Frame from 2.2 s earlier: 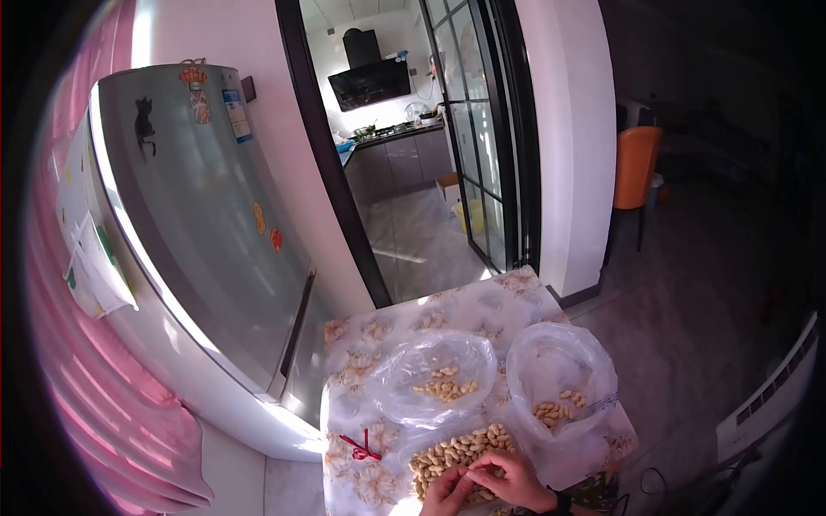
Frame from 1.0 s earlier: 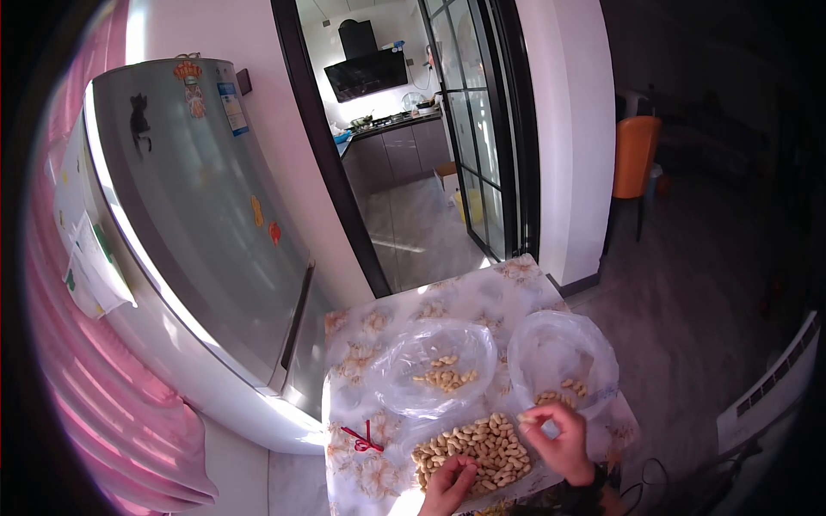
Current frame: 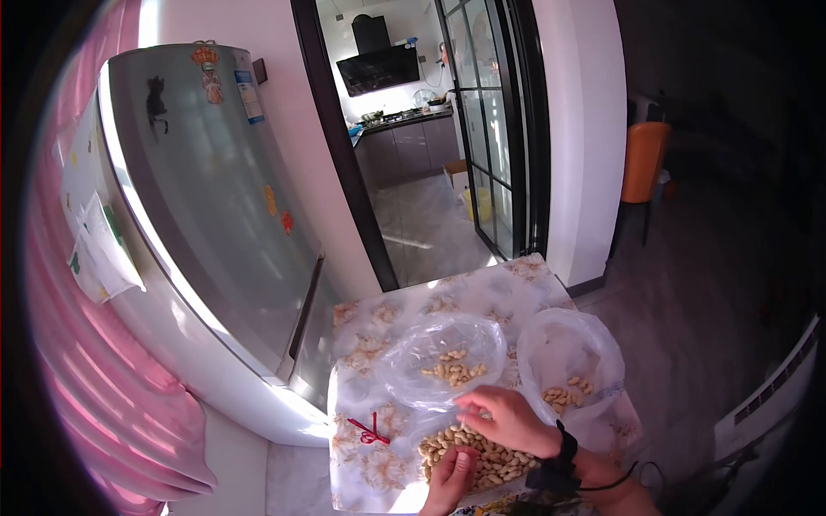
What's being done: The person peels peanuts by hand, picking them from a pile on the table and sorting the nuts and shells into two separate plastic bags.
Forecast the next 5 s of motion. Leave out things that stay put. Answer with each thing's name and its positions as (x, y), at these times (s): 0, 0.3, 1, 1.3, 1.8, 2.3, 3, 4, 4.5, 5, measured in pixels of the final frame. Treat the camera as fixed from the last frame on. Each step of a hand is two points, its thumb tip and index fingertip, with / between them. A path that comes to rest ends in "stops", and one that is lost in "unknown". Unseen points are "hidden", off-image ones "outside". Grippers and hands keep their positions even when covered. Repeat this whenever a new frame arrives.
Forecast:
left hand: (467, 451)/(478, 454) (451, 451)/(460, 445) (448, 450)/(463, 447) (448, 450)/(464, 446) (472, 451)/(476, 449) (467, 456)/(470, 457) (472, 452)/(475, 461) (464, 452)/(465, 442) (475, 455)/(479, 444) (464, 451)/(474, 453)
right hand: (463, 418)/(460, 402) (464, 488)/(464, 474) (466, 495)/(464, 483) (465, 491)/(464, 481) (481, 455)/(482, 446) (478, 461)/(480, 453) (491, 453)/(494, 446) (475, 467)/(472, 456) (480, 467)/(479, 456) (482, 462)/(480, 453)

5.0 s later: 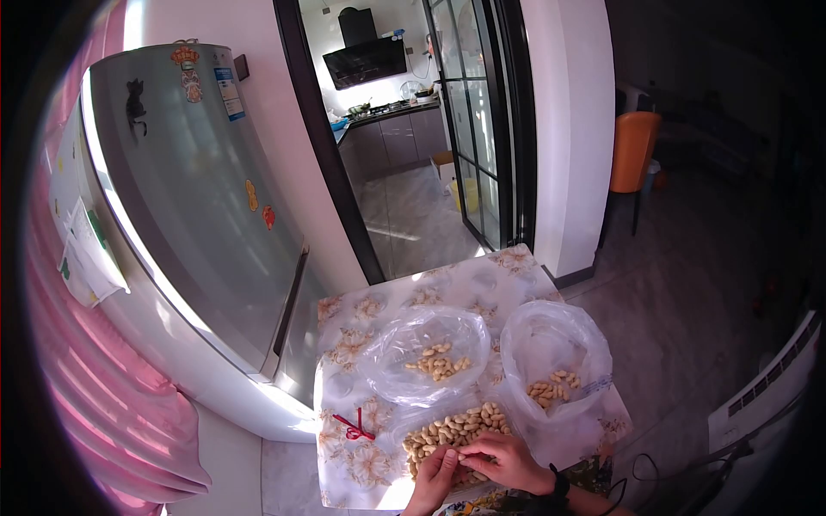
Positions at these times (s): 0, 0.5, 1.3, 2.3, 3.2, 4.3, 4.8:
left hand: (447, 448)/(457, 450) (452, 449)/(466, 451) (461, 451)/(472, 458) (461, 454)/(464, 455) (428, 445)/(438, 438) (456, 452)/(462, 443) (459, 458)/(457, 447)
right hand: (464, 460)/(462, 450) (465, 461)/(462, 450) (468, 463)/(470, 453) (510, 432)/(513, 425) (446, 481)/(444, 467) (459, 463)/(463, 449) (460, 466)/(464, 452)

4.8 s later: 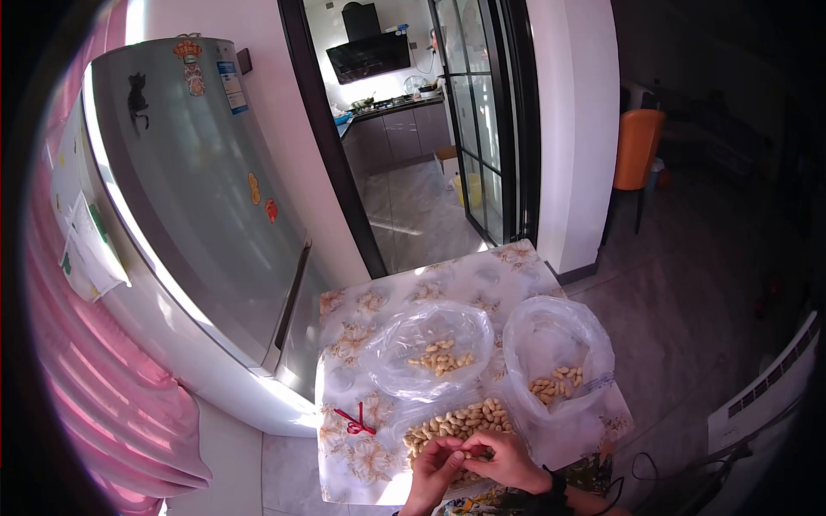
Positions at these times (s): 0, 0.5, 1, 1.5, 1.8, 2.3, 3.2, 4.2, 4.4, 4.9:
peanut: (462, 449) (456, 453) (457, 445) (456, 449) (460, 449) (458, 445) (461, 402) hidden hidden hidden
right hand: (461, 462)/(465, 448) (460, 463)/(464, 450) (460, 456)/(461, 444) (460, 454)/(469, 446) (464, 452)/(470, 445) (462, 452)/(462, 442) (466, 408)/(470, 399) (463, 457)/(466, 447) (466, 453)/(471, 446) (467, 454)/(464, 444)

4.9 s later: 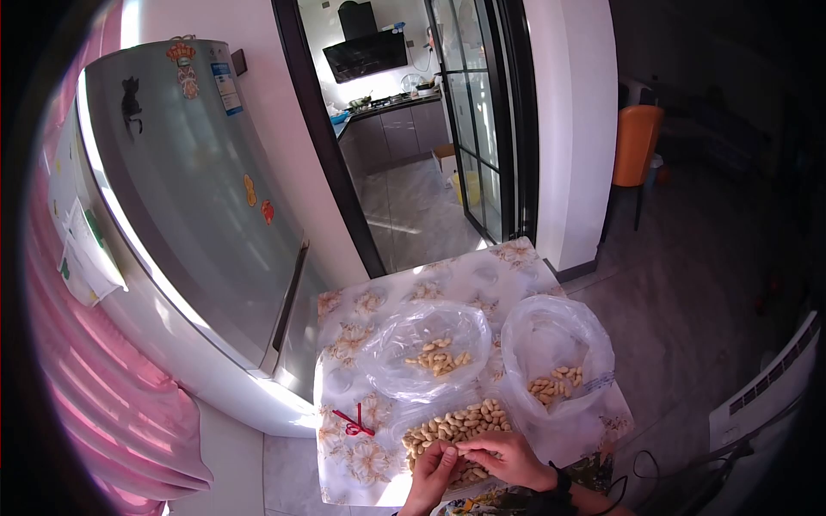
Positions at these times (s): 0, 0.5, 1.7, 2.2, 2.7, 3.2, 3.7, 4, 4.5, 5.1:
translucent plastic bag with blue print: (558, 355) (558, 355) (558, 355) (558, 355) (558, 355) (558, 355) (558, 355) (558, 355) (558, 355) (573, 368)
peanut: (460, 450) (460, 451) (460, 451) (461, 454) (557, 377) hidden hidden hidden hidden hidden
left hand: (452, 444)/(459, 451) (457, 451)/(461, 452) (449, 447)/(463, 453) (450, 449)/(462, 449) (459, 452)/(464, 452) (420, 442)/(412, 431) (418, 406)/(419, 377) (411, 405)/(408, 401) (419, 401)/(413, 376) (548, 384)/(539, 376)
right hand: (465, 456)/(461, 446) (466, 455)/(470, 447) (467, 455)/(467, 447) (465, 458)/(468, 451) (556, 387)/(561, 379) (546, 380)/(549, 366) (460, 391)/(454, 375) (476, 375)/(478, 375) (507, 383)/(507, 361) (574, 428)/(570, 424)

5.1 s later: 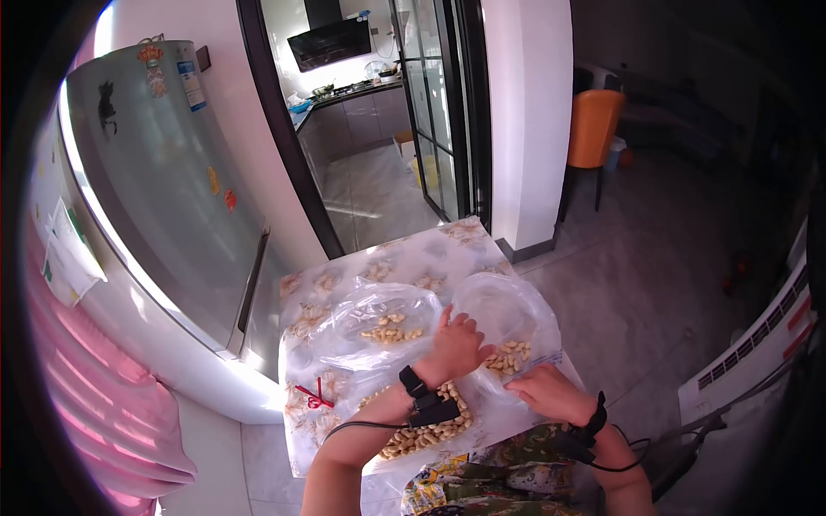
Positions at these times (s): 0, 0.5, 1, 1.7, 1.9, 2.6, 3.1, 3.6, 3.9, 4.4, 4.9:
translucent plastic bag with blue print: (508, 333) (504, 346) (498, 339) (475, 331) stops
left hand: (490, 351)/(482, 344) (461, 337)/(465, 306) (489, 371)/(474, 370) (371, 376)/(368, 367) (373, 383)/(367, 380) (367, 380)/(355, 330) (377, 375)/(377, 355) (383, 418)/(380, 399) (406, 443)/(400, 406) (410, 430)/(408, 406) (395, 414)/(400, 405)
right hand: (517, 393)/(513, 390) (522, 399)/(518, 397) (507, 397)/(501, 394) (432, 367)/(418, 341) (411, 360)/(399, 343) (422, 357)/(422, 329) (425, 361)/(424, 341) (444, 408)/(442, 388) (433, 438)/(425, 409) (425, 432)/(421, 413) (421, 425)/(416, 410)

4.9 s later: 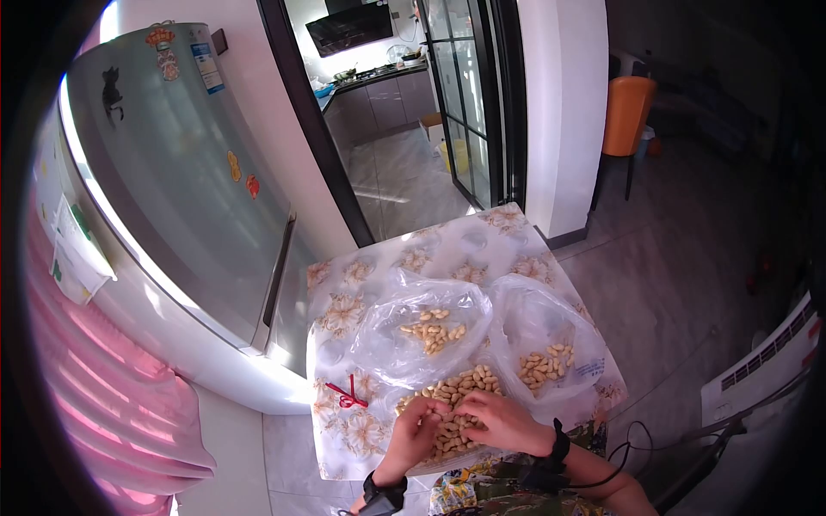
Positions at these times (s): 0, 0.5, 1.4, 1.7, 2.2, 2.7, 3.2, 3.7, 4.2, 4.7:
left hand: (439, 418)/(445, 409) (429, 410)/(442, 410) (414, 403)/(428, 410) (419, 404)/(434, 405) (421, 406)/(434, 404) (427, 411)/(443, 405) (440, 412)/(443, 407) (439, 411)/(443, 407) (434, 410)/(446, 415) (435, 408)/(448, 416)
right hand: (467, 430)/(462, 414) (449, 427)/(447, 415) (446, 431)/(453, 416) (449, 428)/(453, 419) (449, 426)/(450, 414) (450, 431)/(451, 420) (457, 415)/(458, 406) (456, 417)/(453, 405) stops

